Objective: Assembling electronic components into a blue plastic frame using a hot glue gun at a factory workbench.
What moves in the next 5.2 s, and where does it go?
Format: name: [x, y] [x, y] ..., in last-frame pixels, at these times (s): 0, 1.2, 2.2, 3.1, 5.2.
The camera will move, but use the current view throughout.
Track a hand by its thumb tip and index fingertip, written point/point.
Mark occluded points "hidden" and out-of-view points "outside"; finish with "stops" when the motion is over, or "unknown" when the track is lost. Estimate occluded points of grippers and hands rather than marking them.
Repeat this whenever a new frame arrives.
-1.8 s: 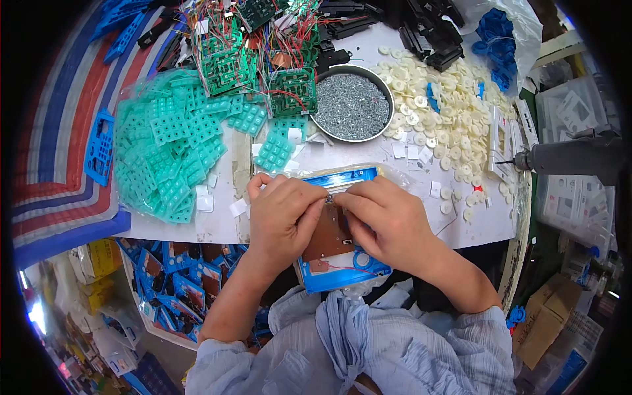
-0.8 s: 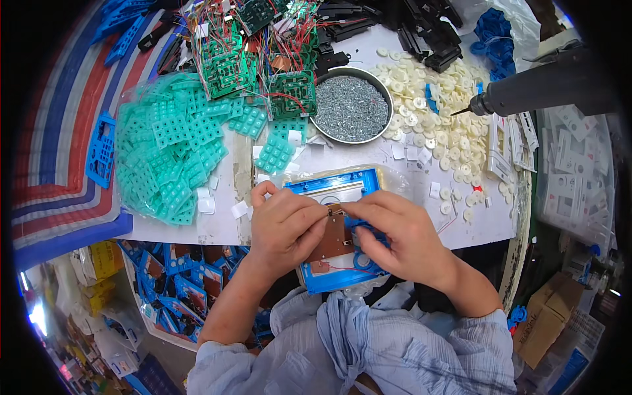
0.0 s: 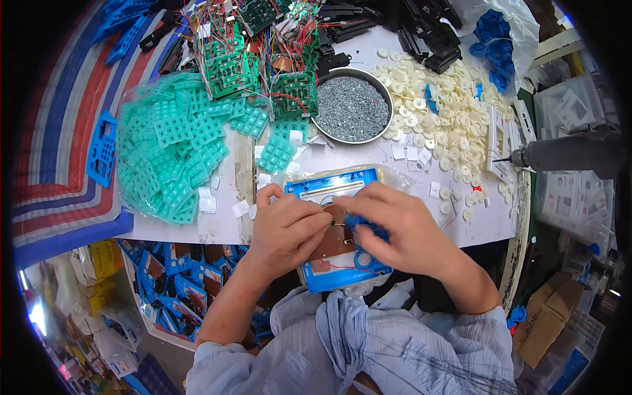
black plastic battery compartment: hidden [436, 60] [337, 213] [335, 219] [339, 218]
left hand: [320, 225]/[325, 220] [319, 213]/[320, 212] [310, 219]/[313, 213] [313, 210]/[310, 207] [320, 251]/[316, 218]
right hand: [364, 228]/[343, 196] [436, 74]/[432, 56] [371, 233]/[364, 195] [363, 234]/[349, 202] [357, 241]/[328, 211]

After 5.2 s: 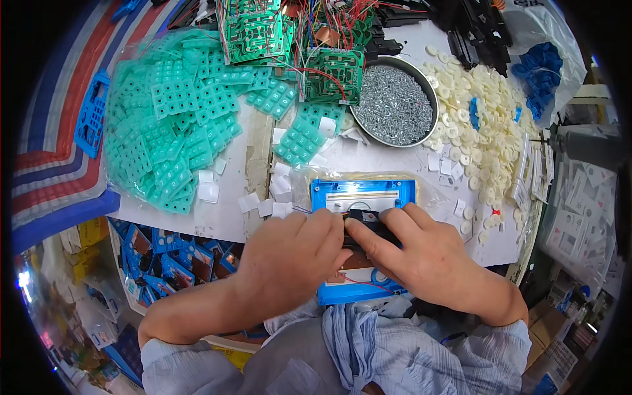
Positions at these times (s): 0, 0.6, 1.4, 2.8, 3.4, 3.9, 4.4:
black plastic battery compartment: [365, 229] [364, 229] [366, 232] [369, 237] [368, 238] [360, 243] [354, 253]
left hand: [336, 262]/[338, 226] [337, 255]/[340, 217] [344, 222]/[342, 212] [340, 224]/[345, 214] [342, 224]/[345, 215] [328, 226]/[332, 219] [331, 237]/[323, 232]
right hand: [380, 258]/[355, 222] [379, 253]/[371, 213] [381, 253]/[377, 212] [369, 244]/[372, 219] [371, 249]/[370, 219] [382, 264]/[377, 226] [378, 273]/[369, 232]

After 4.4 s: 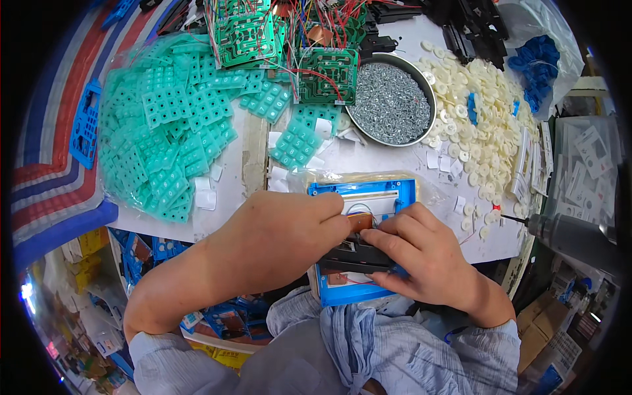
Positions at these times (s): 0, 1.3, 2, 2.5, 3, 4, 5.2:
black plastic battery compartment: [354, 256] [355, 256] [349, 259] [349, 258] [341, 262] [354, 259] [356, 253]
left hand: [331, 241]/[323, 237] [331, 278]/[328, 240] [333, 280]/[330, 238] [329, 265]/[330, 247] [335, 243]/[326, 240] [350, 211]/[336, 210] [339, 227]/[344, 219]
right hand: [379, 274]/[369, 234] [374, 277]/[368, 238] [366, 275]/[349, 245] [373, 273]/[360, 249] [376, 277]/[362, 251] [390, 268]/[377, 238] [389, 272]/[379, 235]

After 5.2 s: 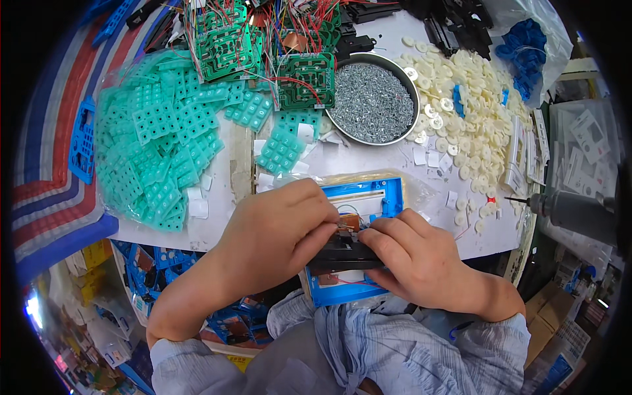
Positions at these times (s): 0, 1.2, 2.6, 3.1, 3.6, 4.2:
left hand: [325, 229]/[328, 221] [317, 239]/[325, 229] [324, 240]/[324, 233] [326, 242]/[327, 234] [310, 274]/[309, 265] [330, 289]/[330, 255]
right hand: [380, 271]/[366, 235] [356, 289]/[359, 211] [369, 279]/[362, 240] [370, 277]/[364, 240] [364, 283]/[358, 250] [372, 278]/[352, 256]

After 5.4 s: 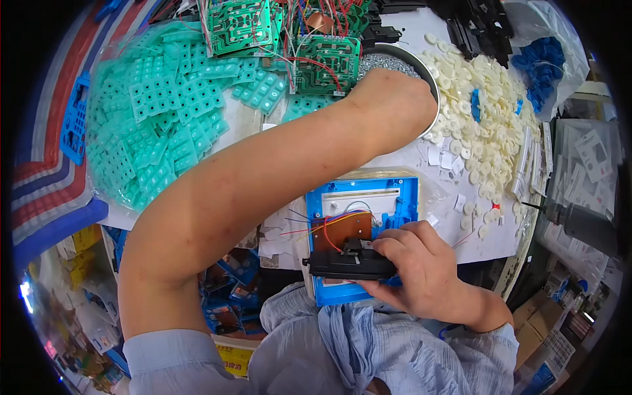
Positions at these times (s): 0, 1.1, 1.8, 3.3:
black plastic battery compartment: [352, 263] [365, 264] [355, 260] [360, 260]
gray electric screwdriver: [589, 225] [523, 376] [507, 358] [445, 371]
left hand: [405, 114]/[403, 112] [347, 273]/[358, 264] [337, 283]/[330, 253] [343, 283]/[344, 250]
right hand: [368, 276]/[377, 242] outside/[497, 393] outside/[472, 361] [395, 394]/[414, 361]

